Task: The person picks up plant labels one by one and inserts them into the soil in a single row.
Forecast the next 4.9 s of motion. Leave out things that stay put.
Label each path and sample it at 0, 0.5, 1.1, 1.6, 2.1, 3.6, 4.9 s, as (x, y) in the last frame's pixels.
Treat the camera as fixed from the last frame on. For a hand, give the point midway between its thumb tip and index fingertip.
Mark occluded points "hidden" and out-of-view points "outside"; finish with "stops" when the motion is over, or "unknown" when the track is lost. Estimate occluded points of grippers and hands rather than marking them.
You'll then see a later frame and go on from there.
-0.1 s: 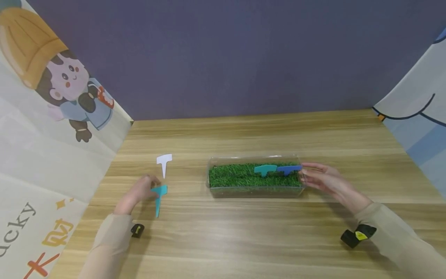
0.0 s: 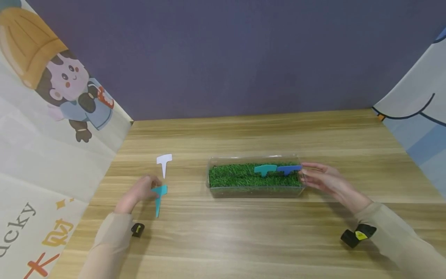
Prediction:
teal T-shaped plant label: (160, 195) (159, 194) (159, 192) (163, 187) (172, 177) (207, 156) (234, 161)
left hand: (159, 194) (158, 194) (160, 190) (164, 182) (172, 173) (206, 153) (235, 159)

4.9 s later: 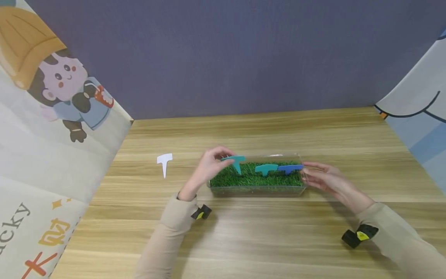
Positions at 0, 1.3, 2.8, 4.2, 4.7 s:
teal T-shaped plant label: (236, 161) (241, 166) (242, 169) (235, 178) (235, 179)
left hand: (236, 159) (244, 165) (246, 168) (240, 178) (222, 177)
right hand: (307, 167) (307, 168) (308, 168) (304, 180) (305, 180)

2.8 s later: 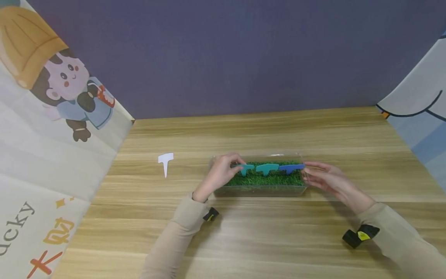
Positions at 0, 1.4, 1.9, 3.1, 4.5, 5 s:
left hand: (247, 168) (241, 177) (223, 176) (176, 166) (161, 160) (161, 160)
right hand: (309, 168) (304, 179) stops

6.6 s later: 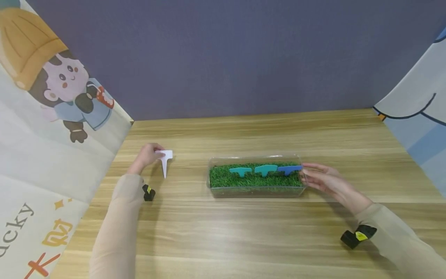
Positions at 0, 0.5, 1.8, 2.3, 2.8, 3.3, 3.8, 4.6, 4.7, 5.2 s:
white T-shaped plant label: (164, 158) (167, 157) (183, 152) (192, 152) (201, 155) (206, 155) (214, 160) (218, 167) stops
left hand: (164, 153) (166, 152) (182, 149) (190, 150) (199, 153) (205, 154) (213, 160) (217, 167) (218, 169) (220, 171)

